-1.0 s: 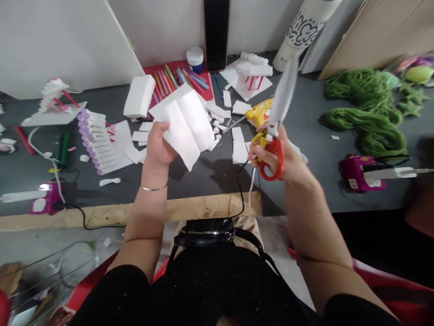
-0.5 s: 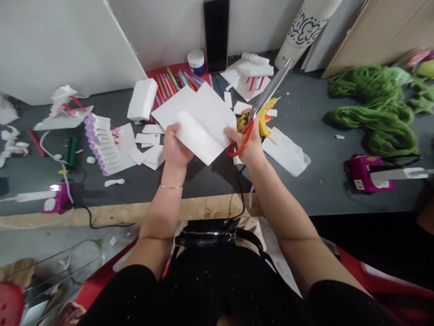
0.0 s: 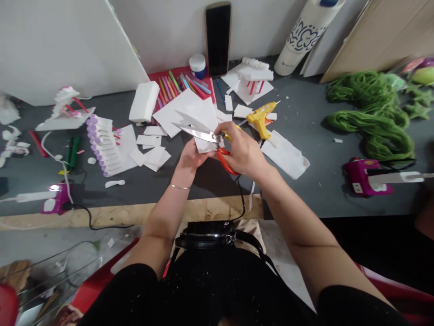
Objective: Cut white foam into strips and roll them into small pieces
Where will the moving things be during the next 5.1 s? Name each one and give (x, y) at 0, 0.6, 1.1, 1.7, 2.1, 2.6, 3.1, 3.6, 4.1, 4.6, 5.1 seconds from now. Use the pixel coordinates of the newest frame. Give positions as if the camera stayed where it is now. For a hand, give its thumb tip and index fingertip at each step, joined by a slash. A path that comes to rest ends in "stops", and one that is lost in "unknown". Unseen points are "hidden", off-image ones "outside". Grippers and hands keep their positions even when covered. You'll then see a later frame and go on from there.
red and yellow handled scissors: (217, 139) (231, 164) (227, 155) (227, 153) (227, 152) (227, 153) (227, 153) (227, 154) (225, 156) (225, 157) (229, 153)
creased white foam sheet: (203, 124) (194, 122) (196, 123) (198, 125) (199, 126) (201, 129) (202, 130) (201, 130) (198, 132) (198, 132) (202, 132)
left hand: (203, 136)/(209, 128) (190, 130)/(196, 117) (192, 131)/(199, 119) (193, 133)/(200, 121) (182, 126)/(199, 119) (205, 131)/(202, 121) (206, 132)/(202, 122) (207, 135)/(201, 122) (203, 132)/(197, 118) (197, 126)/(202, 121) (192, 126)/(194, 127)
right hand: (208, 152)/(214, 135) (235, 167)/(226, 177) (231, 152)/(218, 166) (230, 145)/(214, 160) (232, 146)/(216, 161) (231, 144)/(217, 162) (230, 145)/(218, 162) (231, 144)/(219, 163) (228, 148)/(217, 166) (228, 149)/(216, 166) (240, 142)/(216, 162)

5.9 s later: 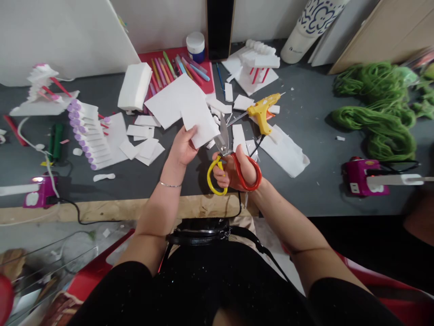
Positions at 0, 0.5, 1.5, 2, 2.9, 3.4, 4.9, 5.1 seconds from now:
red and yellow handled scissors: (224, 149) (221, 152) (221, 153) (222, 153) (225, 121) (223, 113) (250, 112) (250, 113)
creased white foam sheet: (199, 123) (195, 126) (195, 129) (193, 128) (198, 118) (203, 116) (209, 127) (207, 128)
left hand: (197, 125)/(197, 121) (203, 129)/(200, 120) (201, 130)/(199, 123) (183, 115)/(199, 118) (195, 111)/(195, 119) (205, 116)/(199, 125) (194, 115)/(193, 115) (191, 113)/(189, 113)
right hand: (233, 139)/(214, 160) (229, 150)/(208, 162) (229, 148)/(211, 162) (232, 145)/(211, 161) (199, 135)/(214, 124) (198, 129)/(213, 116) (230, 121)/(235, 112) (229, 123)/(236, 112)

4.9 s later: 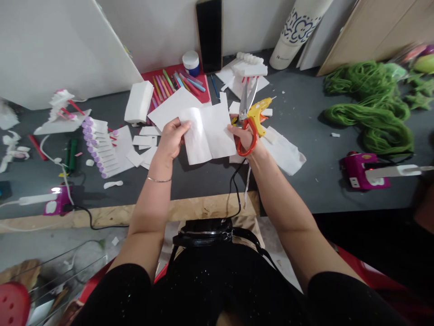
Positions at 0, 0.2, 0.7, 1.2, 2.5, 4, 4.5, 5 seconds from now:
red and yellow handled scissors: (243, 116) (244, 117) (249, 115) (250, 116) (243, 117) (243, 114) (221, 154) (221, 147)
creased white foam sheet: (207, 132) (206, 133) (218, 130) (214, 130) (207, 137) (187, 131) (169, 120) (179, 119)
left hand: (192, 122)/(192, 122) (190, 121)/(188, 121) (198, 125)/(194, 131) (188, 137)/(184, 135) (187, 132)/(191, 130) (172, 134)/(179, 125) (155, 123)/(159, 111) (166, 125)/(174, 113)
right hand: (225, 126)/(230, 118) (225, 127)/(232, 117) (230, 125)/(237, 118) (232, 126)/(238, 113) (224, 130)/(232, 119) (240, 111)/(231, 120) (225, 146)/(215, 165) (216, 149)/(216, 159)

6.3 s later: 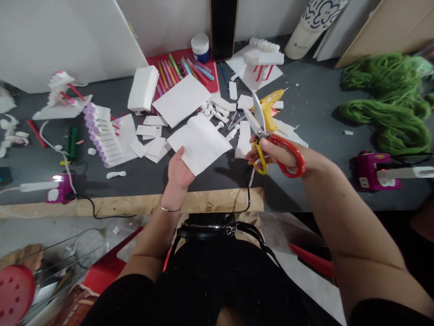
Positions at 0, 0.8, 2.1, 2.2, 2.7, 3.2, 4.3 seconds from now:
red and yellow handled scissors: (243, 134) (248, 119) (231, 158) (231, 158) (230, 160) (231, 158) (233, 157)
creased white foam sheet: (200, 143) (214, 144) (184, 122) (186, 123) (188, 123) (193, 125) (198, 128)
left hand: (184, 145)/(193, 137) (198, 148)/(203, 137) (177, 117)/(179, 114) (178, 117)/(179, 113) (180, 119)/(180, 115) (188, 117)/(187, 113) (207, 141)/(201, 118)

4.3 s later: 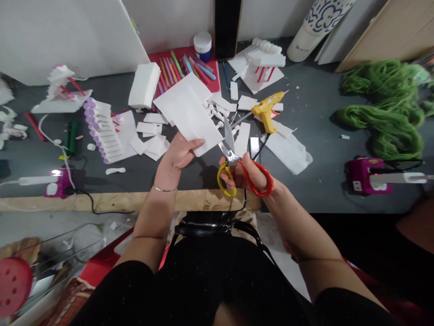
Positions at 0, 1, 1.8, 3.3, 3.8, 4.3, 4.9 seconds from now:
creased white foam sheet: (198, 128) (197, 129) (199, 129) (206, 130) stops
left hand: (207, 141)/(201, 118) (205, 135)/(202, 112) (205, 132)/(203, 114) (212, 133)/(215, 121) (209, 132)/(210, 118) (210, 134)/(210, 118) (205, 127)/(212, 127)
right hand: (239, 153)/(222, 167) (237, 153)/(222, 167) (240, 156)/(221, 170) (244, 154)/(221, 166) (246, 150)/(220, 167) (250, 153)/(220, 169) (248, 156)/(211, 165)

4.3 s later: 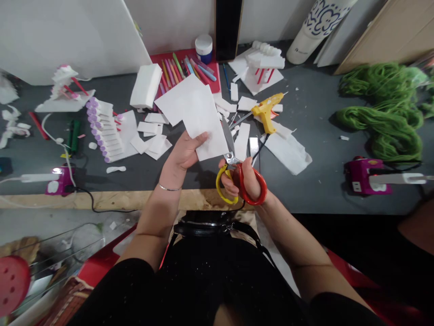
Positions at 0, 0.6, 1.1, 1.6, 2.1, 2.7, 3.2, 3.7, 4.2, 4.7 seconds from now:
red and yellow handled scissors: (231, 159) (231, 160) (231, 160) (232, 161) (233, 158) (234, 158) (234, 158) (232, 154) (230, 142) (227, 141)
creased white foam sheet: (205, 129) (205, 133) (206, 133) (207, 133) (209, 135) (211, 137) (211, 136) (210, 135) (210, 128) (208, 129)
left hand: (210, 133)/(210, 118) (204, 126)/(212, 127) (207, 129)/(211, 128) (207, 129)/(210, 127) (212, 132)/(215, 131) (210, 126)/(214, 126) (209, 125)/(212, 127) (209, 127)/(212, 129) (208, 120)/(212, 126) (208, 122)/(211, 125)
right hand: (249, 152)/(219, 168) (247, 154)/(210, 164) (246, 154)/(212, 167) (247, 158)/(221, 170) (252, 154)/(222, 172) (246, 156)/(227, 164) (248, 154)/(227, 166) (248, 150)/(226, 167) (247, 128)/(224, 160) (241, 130)/(222, 158)

